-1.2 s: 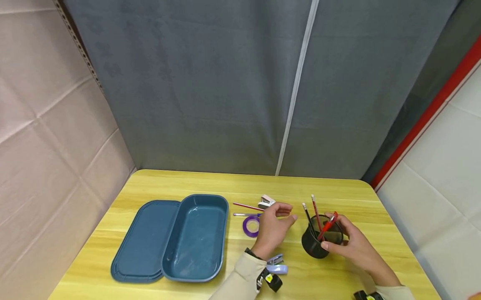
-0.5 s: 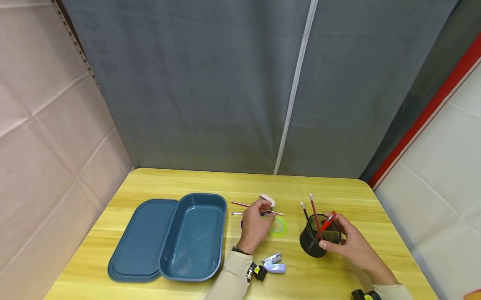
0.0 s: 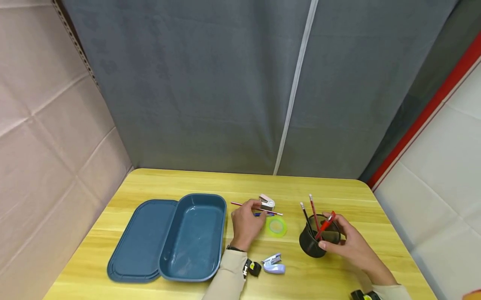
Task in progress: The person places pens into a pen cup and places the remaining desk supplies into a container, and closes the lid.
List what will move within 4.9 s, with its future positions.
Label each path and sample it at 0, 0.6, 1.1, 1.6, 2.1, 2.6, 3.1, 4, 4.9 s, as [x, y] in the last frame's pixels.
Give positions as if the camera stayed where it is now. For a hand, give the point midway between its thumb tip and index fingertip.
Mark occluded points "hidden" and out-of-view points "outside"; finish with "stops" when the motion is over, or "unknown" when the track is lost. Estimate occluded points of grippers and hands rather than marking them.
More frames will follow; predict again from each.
blue capped pen: [257, 214] [258, 216] [261, 216] [262, 216] [259, 211] [259, 209] [258, 208] [260, 206] [275, 202]
left hand: [264, 209] [261, 214] [264, 216] [264, 215] [262, 211] [262, 209] [261, 207] [264, 204] [279, 200]

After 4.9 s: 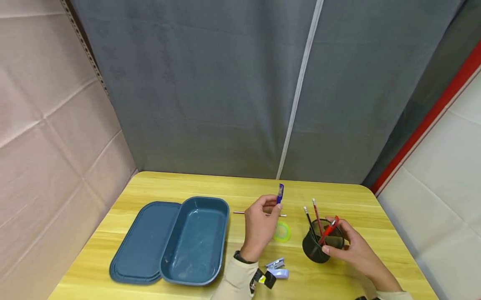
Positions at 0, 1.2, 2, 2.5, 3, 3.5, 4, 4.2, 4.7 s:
blue capped pen: [277, 205] [310, 220] [316, 230] stops
left hand: [281, 203] [311, 217] [314, 223] [309, 222] [288, 213] [271, 209] [265, 211] [264, 211] [262, 215]

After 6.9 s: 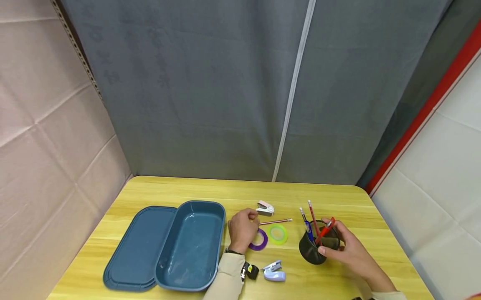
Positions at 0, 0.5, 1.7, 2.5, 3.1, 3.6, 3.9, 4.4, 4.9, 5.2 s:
red pencil with eraser: [266, 223] [266, 223] [263, 219] [263, 210] [269, 208] [271, 206] [273, 206] [280, 205] [289, 207] [297, 208]
left hand: [258, 219] [264, 223] [264, 221] [266, 213] [271, 211] [272, 211] [275, 211] [282, 212] [293, 214] [302, 214]

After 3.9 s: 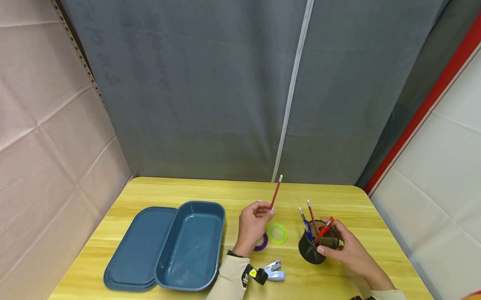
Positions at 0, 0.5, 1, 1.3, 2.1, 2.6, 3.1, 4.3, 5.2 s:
red pencil with eraser: [272, 206] [279, 205] [288, 207] [296, 207] [305, 219] [305, 222] [308, 233] stops
left hand: [274, 210] [282, 211] [292, 213] [301, 214] [310, 223] [310, 231] [308, 236] [298, 230] [274, 227]
right hand: [321, 232] [321, 232] [321, 232] [321, 232] [321, 232] [321, 232] [321, 232] [323, 231] [330, 222]

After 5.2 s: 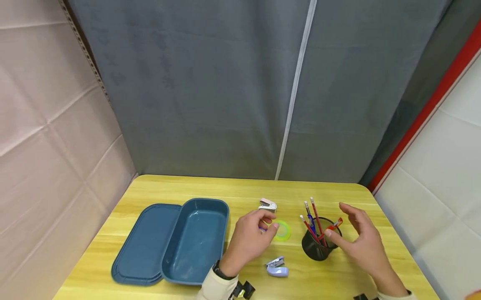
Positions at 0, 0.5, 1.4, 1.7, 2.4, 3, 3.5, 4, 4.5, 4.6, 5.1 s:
light blue mini stapler: [277, 268] [277, 268] [277, 268] [277, 268] [277, 268] [278, 268] [277, 267] [275, 261] [257, 251] [252, 249] [232, 239]
left hand: [277, 224] [242, 215] [187, 229] [175, 235] [172, 241] [172, 243] stops
right hand: [333, 219] [313, 225] [276, 253] [273, 262] [274, 271] [276, 274] [275, 273] [273, 266] [255, 256] [250, 254] [230, 244]

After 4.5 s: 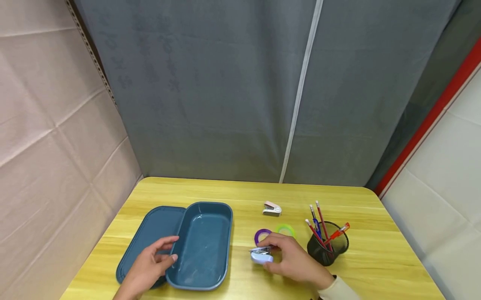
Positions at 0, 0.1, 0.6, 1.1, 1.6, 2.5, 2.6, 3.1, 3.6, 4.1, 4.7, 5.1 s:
light blue mini stapler: [262, 255] [257, 253] [237, 243] [222, 241] [205, 252] [202, 260] [206, 262] [218, 257] stops
right hand: [259, 260] [255, 258] [235, 247] [219, 246] [201, 257] [195, 265] [195, 265] [195, 260] [207, 250] [227, 245] [252, 239] [260, 240]

